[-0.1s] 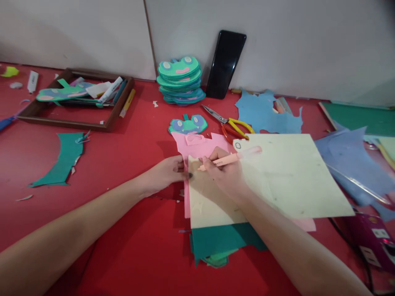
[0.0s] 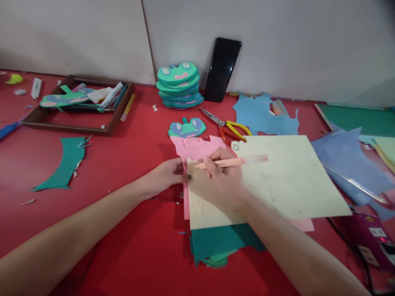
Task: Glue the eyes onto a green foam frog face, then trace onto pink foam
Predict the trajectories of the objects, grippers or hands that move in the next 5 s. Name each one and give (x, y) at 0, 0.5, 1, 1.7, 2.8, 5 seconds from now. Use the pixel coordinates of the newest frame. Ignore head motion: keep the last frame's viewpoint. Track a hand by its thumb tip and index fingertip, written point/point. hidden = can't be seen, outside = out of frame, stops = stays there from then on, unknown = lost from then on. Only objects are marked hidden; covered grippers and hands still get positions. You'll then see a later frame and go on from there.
peach-pink pen: (232, 162) (218, 155) (206, 150) stops
right hand: (205, 161)/(209, 166) (216, 157)/(211, 151) (218, 99)/(228, 93) (213, 95)/(222, 97) (211, 95)/(221, 93) (240, 79)/(231, 91)

